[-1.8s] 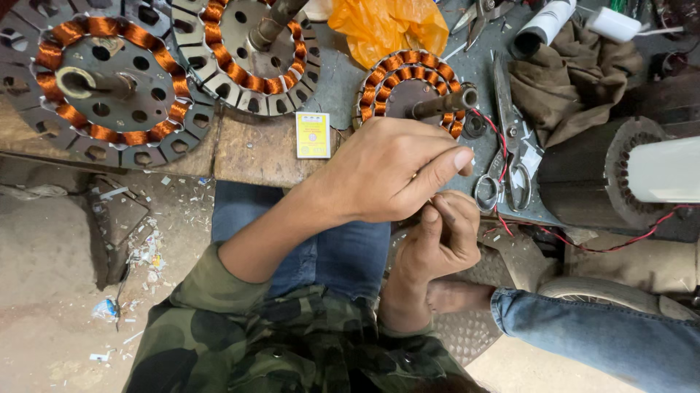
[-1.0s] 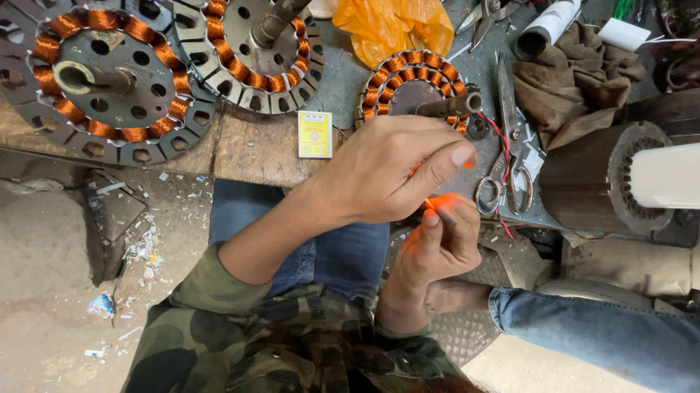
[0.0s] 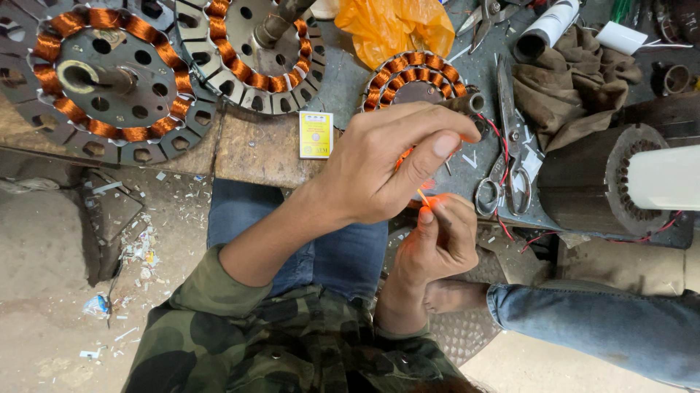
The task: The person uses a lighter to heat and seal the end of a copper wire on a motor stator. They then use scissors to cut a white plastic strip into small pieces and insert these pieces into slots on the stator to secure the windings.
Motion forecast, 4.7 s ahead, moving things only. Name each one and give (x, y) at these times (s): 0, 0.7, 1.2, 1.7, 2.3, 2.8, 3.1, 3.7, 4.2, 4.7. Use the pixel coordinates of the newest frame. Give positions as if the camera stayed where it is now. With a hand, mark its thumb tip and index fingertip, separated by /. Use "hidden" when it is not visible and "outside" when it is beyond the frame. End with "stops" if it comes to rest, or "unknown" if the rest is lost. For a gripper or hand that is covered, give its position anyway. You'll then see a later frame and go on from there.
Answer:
wooden matchstick: (423, 198) (478, 165) (469, 165) (474, 167) (475, 167) (477, 168) (477, 168) (475, 169) (474, 169) (462, 164)
left hand: (452, 139)/(462, 136) (428, 132)/(447, 92) (446, 136)/(462, 91) (452, 136)/(464, 95) (453, 140)/(468, 96) (454, 140)/(467, 97) (455, 140)/(469, 98) (453, 140)/(468, 98) (451, 139)/(468, 99) (440, 136)/(461, 94)
right hand: (422, 209)/(434, 204) (487, 172)/(496, 167) (473, 177)/(487, 168) (473, 177)/(485, 170) (474, 176)/(485, 171) (475, 177)/(487, 171) (475, 177)/(488, 172) (470, 175)/(481, 172) (467, 173)/(478, 169) (460, 181)/(472, 176)

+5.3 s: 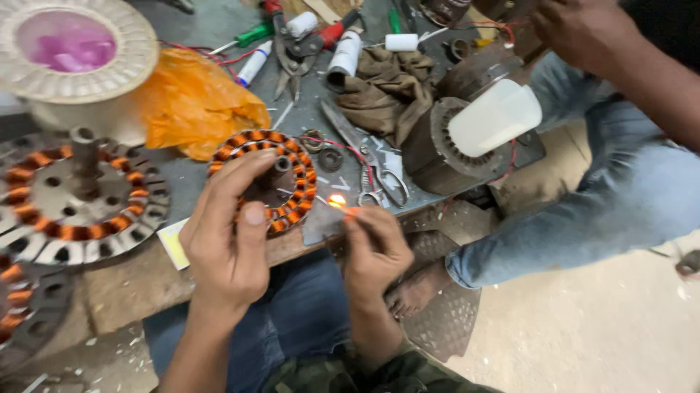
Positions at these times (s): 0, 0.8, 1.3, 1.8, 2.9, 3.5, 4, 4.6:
small dark sandpaper piece: hidden hidden hidden (336, 261) (335, 248) (325, 235) (339, 224) (329, 225)
left hand: (256, 195)/(260, 165) (209, 322)/(218, 313) (249, 248)/(245, 232) (231, 239)/(231, 229) (229, 260)/(234, 259) (286, 250)/(285, 217) (307, 231)/(313, 195) (304, 221)/(305, 209)
right hand: (349, 220)/(360, 214) outside (286, 329)/(288, 323) (321, 254)/(340, 233) (344, 253)/(347, 239) (331, 216)/(337, 203) stops

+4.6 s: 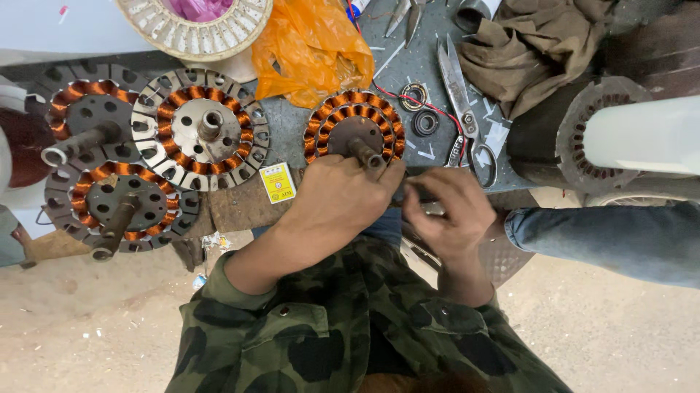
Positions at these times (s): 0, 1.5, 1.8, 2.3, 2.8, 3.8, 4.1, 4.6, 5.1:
large steel scissors: (465, 118) (465, 118) (465, 118) (465, 118) (465, 120) (465, 122) (485, 150) (396, 250) (387, 237)
left hand: (380, 184)/(383, 174) (384, 178)/(388, 166) (379, 178)/(391, 163) (378, 186)/(390, 168) (376, 188)/(384, 173) (356, 187)/(353, 173) (355, 188)/(352, 174) (354, 190)/(352, 178) (354, 194)/(354, 182)
right hand: (409, 185)/(420, 175) (403, 179)/(414, 171) (407, 174)/(419, 167) (399, 182)/(412, 176) (462, 164)/(479, 142) (462, 173)/(483, 130) (484, 210)/(505, 167) (389, 282)/(395, 233) (386, 279)/(385, 221)

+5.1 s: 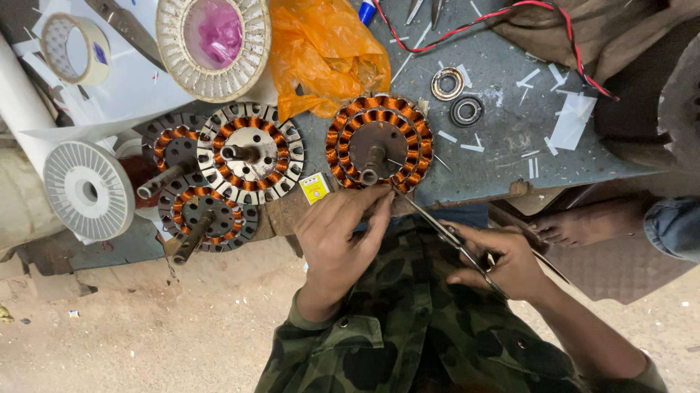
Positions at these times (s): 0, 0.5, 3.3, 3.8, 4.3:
large steel scissors: (451, 237) (484, 240) hidden (571, 141) (565, 163)
left hand: (386, 199)/(380, 188) (383, 203)/(383, 183) outside unknown
right hand: (451, 282)/(448, 220) (479, 287)/(481, 225) (545, 91)/(608, 69) (531, 131)/(594, 116) (512, 171)/(566, 143)

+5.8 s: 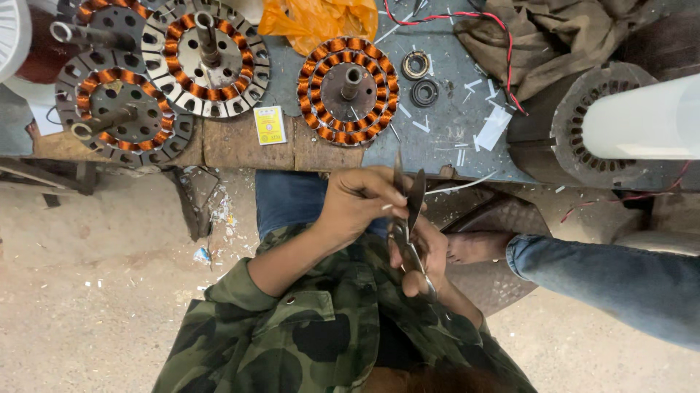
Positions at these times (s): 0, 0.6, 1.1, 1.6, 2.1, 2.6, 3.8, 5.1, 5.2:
large steel scissors: (404, 227) (410, 224) (482, 151) (466, 107) stops
long white plastic strip: (459, 187) (485, 179) (432, 123) stops
short white plastic piece: hidden hidden (424, 190) (399, 178) (415, 165) (431, 152) (439, 147) (389, 130) (389, 129)
left hand: (403, 207)/(403, 200) (405, 203)/(404, 200) (419, 193)/(427, 185) (400, 196)/(402, 164) (359, 172)/(320, 137) (374, 154)/(361, 120) (385, 166)/(393, 132) (364, 148)/(355, 117) (363, 149)/(356, 117)
right hand: (415, 292)/(397, 209) (424, 285)/(403, 204) (445, 185)/(498, 143) (414, 199)/(418, 171) (384, 143)/(386, 127) (446, 144)/(441, 138) (461, 155)/(479, 146) (403, 141)/(405, 137) (401, 141)/(402, 134)

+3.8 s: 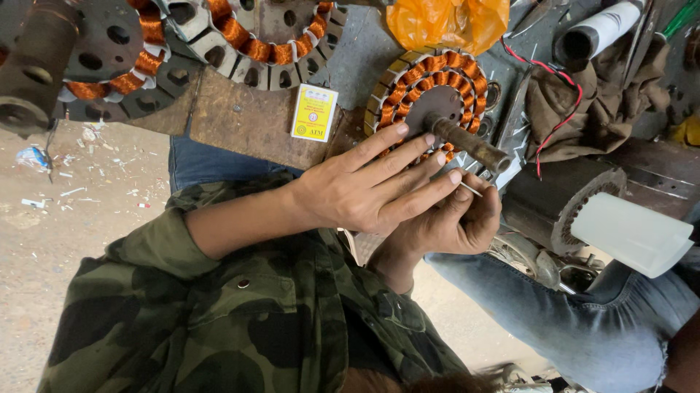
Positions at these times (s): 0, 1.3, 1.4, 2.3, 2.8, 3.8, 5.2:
large steel scissors: (506, 136) (506, 136) (506, 136) (506, 136) (506, 136) (474, 266) (396, 247)
long white plastic strip: (482, 169) (482, 169) (482, 169) (482, 169) (482, 169) (511, 167) (488, 244)
short white plastic piece: (470, 189) (446, 165) (447, 165) (426, 143) (423, 140) (417, 135) (417, 135)
left hand: (422, 198)/(453, 172) (413, 177)/(439, 156) (411, 176)/(439, 155) (405, 175)/(435, 160) (404, 187)/(430, 180) (427, 210)/(449, 205) (413, 238)/(413, 234)
right hand: (470, 190)/(489, 187) (431, 163)/(442, 165) (429, 163)/(441, 162) (421, 163)/(441, 158) (485, 203)/(503, 192) (422, 248)/(465, 238) (374, 305)/(378, 221)

